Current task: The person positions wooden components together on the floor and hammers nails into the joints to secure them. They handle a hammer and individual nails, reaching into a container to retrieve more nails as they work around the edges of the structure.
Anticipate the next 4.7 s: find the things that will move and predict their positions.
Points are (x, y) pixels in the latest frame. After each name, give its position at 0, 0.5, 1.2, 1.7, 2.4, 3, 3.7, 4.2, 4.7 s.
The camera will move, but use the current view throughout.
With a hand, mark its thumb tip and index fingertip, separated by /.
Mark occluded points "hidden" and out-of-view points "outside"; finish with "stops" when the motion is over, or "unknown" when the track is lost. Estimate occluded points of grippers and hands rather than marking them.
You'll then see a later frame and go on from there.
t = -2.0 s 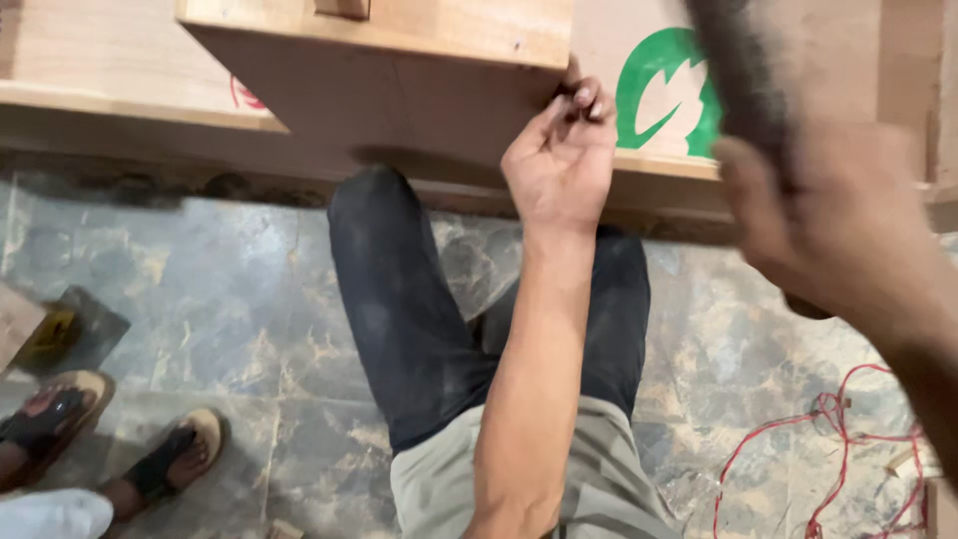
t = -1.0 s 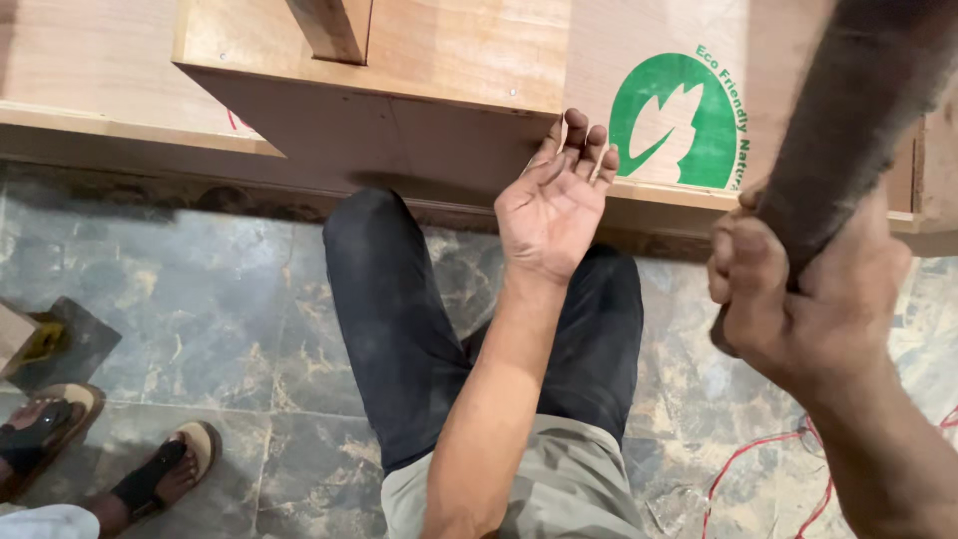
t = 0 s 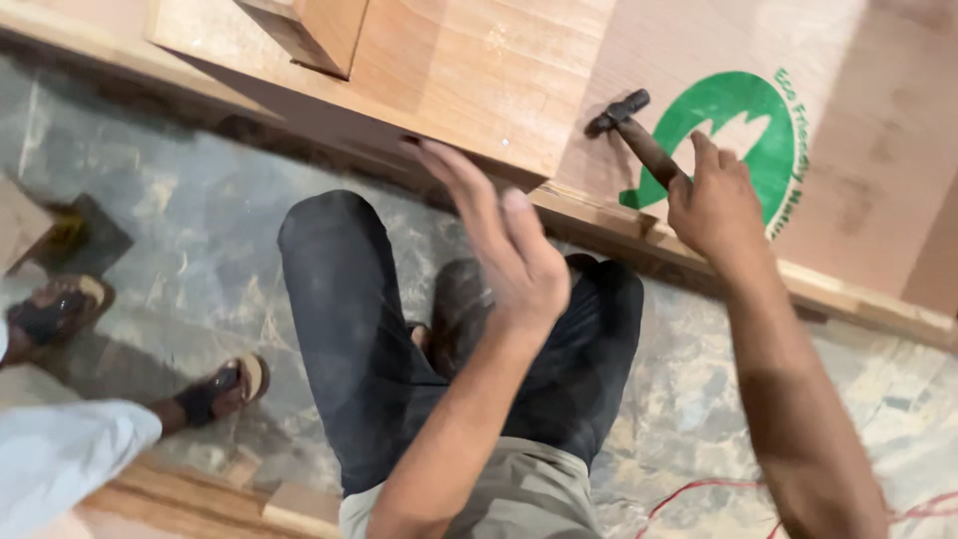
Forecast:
ball-peen hammer with wooden handle: (659, 162) (675, 208) stops
small steel nail: hidden hidden (439, 257) (427, 246) (495, 230) (447, 209) (476, 190) (487, 97) hidden
left hand: (512, 192)/(439, 146) (543, 278)/(511, 212) (466, 304)/(429, 249) (456, 293)/(417, 238) (493, 285)/(488, 221) (448, 262)/(445, 195) (471, 251)/(469, 180) (459, 170)/(481, 111) (432, 107)/(482, 0)
right hand: (676, 176)/(699, 127) (585, 160)/(518, 132) (637, 190)/(555, 133) (610, 171)/(526, 134) (655, 226)/(607, 154) (637, 136)/(596, 95) (638, 62)/outside (695, 143)/(683, 65) (684, 199)/(704, 108)

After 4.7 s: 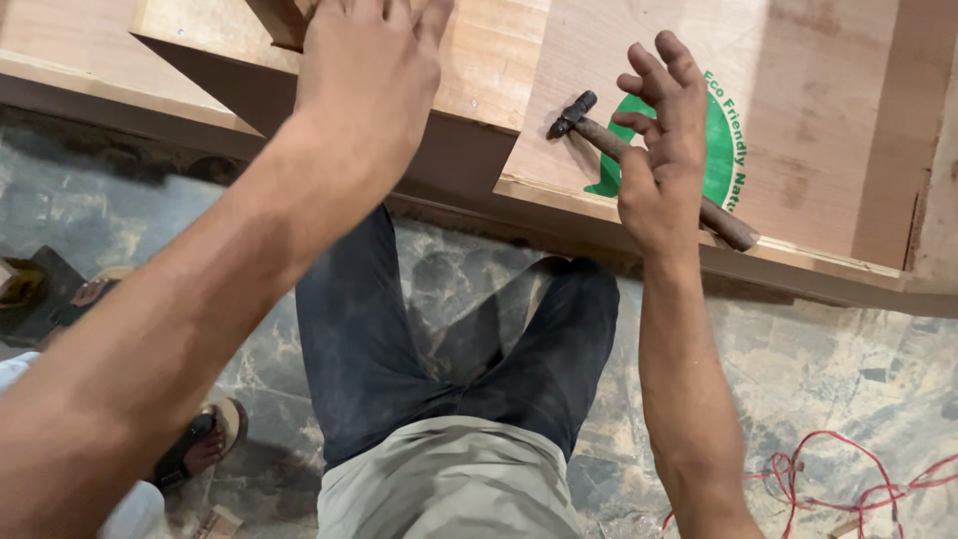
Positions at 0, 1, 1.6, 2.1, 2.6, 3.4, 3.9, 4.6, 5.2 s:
left hand: (399, 85)/outside (472, 227)/(517, 165) (485, 254)/(513, 203) (505, 294)/(530, 252) (566, 238)/(588, 206) (550, 224)/(598, 215) (510, 169)/(434, 130) (519, 234)/(486, 169) (453, 224)/(411, 166)
right hand: (636, 155)/(639, 64) (594, 20)/outside (649, 142)/(640, 75) (699, 175)/(688, 155) (702, 232)/(688, 205) (587, 306)/(595, 242) (571, 188)/(583, 143) (546, 180)/(550, 113) (564, 145)/(536, 105)

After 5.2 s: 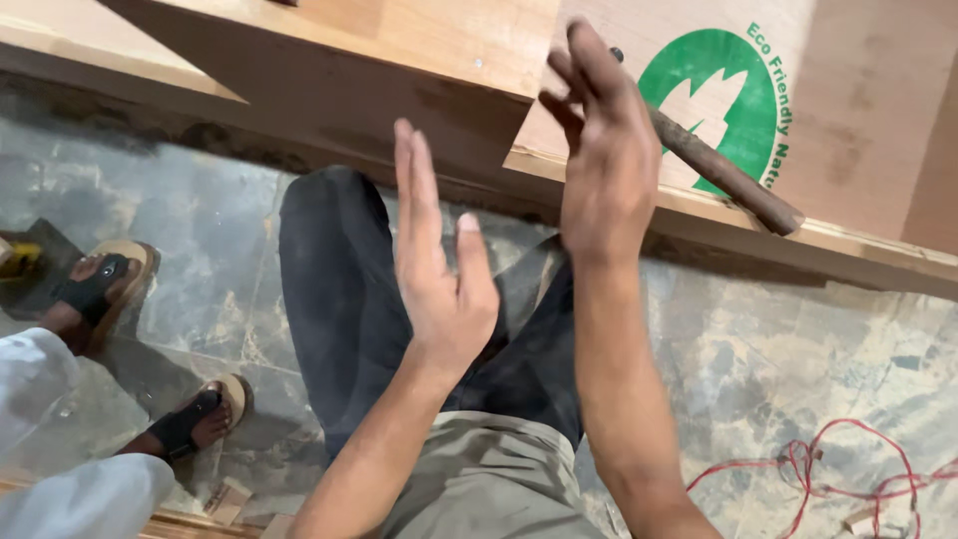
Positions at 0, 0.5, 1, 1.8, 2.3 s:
left hand: (461, 214)/(411, 146) (326, 97)/(202, 61) (399, 125)/(285, 63) (578, 209)/(574, 137) unknown
right hand: (593, 122)/(561, 73) (587, 83)/(563, 80) (575, 87)/(537, 63) (588, 84)/(532, 92) (602, 85)/(533, 97)

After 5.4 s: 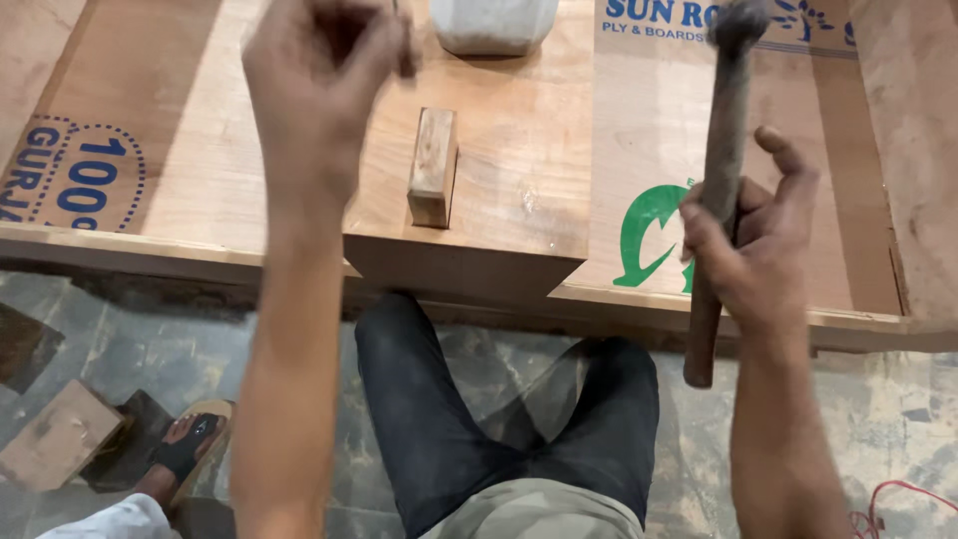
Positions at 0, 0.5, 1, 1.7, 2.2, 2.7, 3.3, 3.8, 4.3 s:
ball-peen hammer with wooden handle: (721, 180) (653, 244) (645, 264) (572, 256) (571, 259) (601, 237) (577, 245) (552, 277) (643, 241)
right hand: (692, 217)/(733, 170) (649, 278)/(637, 275) (645, 297)/(628, 292) (598, 306)/(620, 267) (607, 311)/(628, 277) (644, 309)/(672, 288) (617, 301)/(630, 276) (598, 321)/(609, 285) (635, 304)/(657, 264)

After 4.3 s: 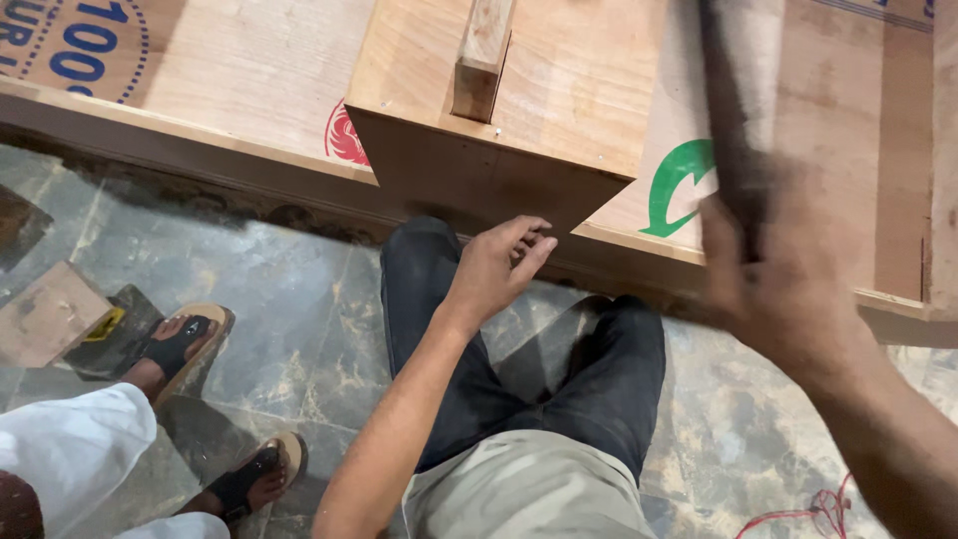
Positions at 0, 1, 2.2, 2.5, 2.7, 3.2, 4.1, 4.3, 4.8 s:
ball-peen hammer with wooden handle: (730, 135) (582, 192) (570, 184) (737, 195) (573, 183) (600, 184) (579, 177) (632, 173) (573, 191)
left hand: (552, 241)/(546, 224) (553, 251)/(549, 240) (550, 251)/(546, 241) (552, 251)/(548, 240) (553, 253)/(549, 242) (545, 253)/(540, 243) (545, 249)/(543, 240) (540, 250)/(538, 242) (551, 254)/(546, 243)
right hand: (696, 218)/(727, 177) (602, 253)/(629, 217) (593, 250)/(627, 215) (631, 262)/(680, 238) (586, 260)/(613, 225) (593, 251)/(625, 213) (598, 248)/(613, 169) (619, 246)/(661, 179) (588, 259)/(590, 184)

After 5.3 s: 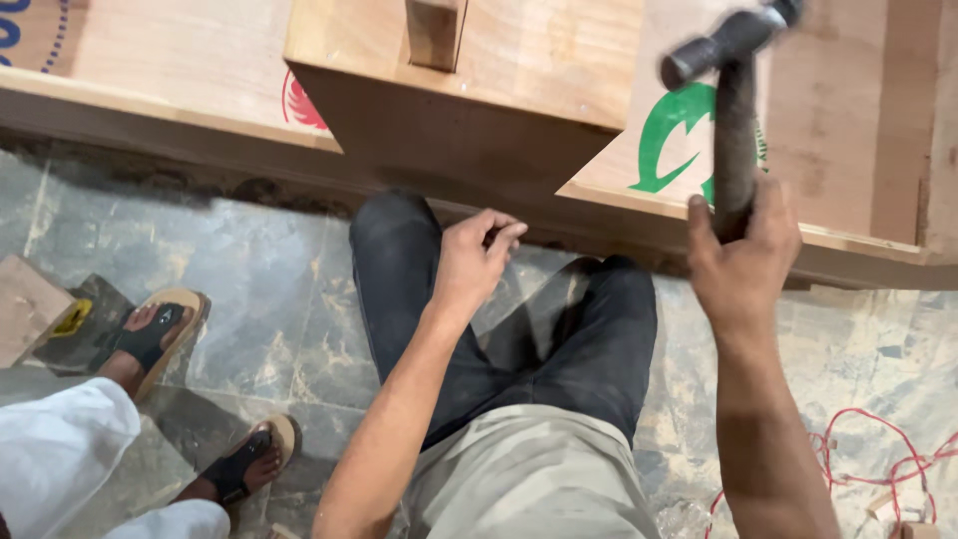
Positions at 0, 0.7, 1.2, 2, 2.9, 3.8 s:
ball-peen hammer with wooden handle: (733, 142) (738, 217) stops
left hand: (521, 227)/(515, 230) (598, 247)/(614, 255) (685, 320)/(681, 271) (651, 332)/(672, 318) (605, 275)/(599, 297) (607, 339)/(604, 377)
right hand: (692, 199)/(735, 173) (715, 186)/(716, 165) (732, 260)/(693, 181) (744, 379)/(736, 278) (790, 402)/(797, 392) (639, 343)/(573, 346)

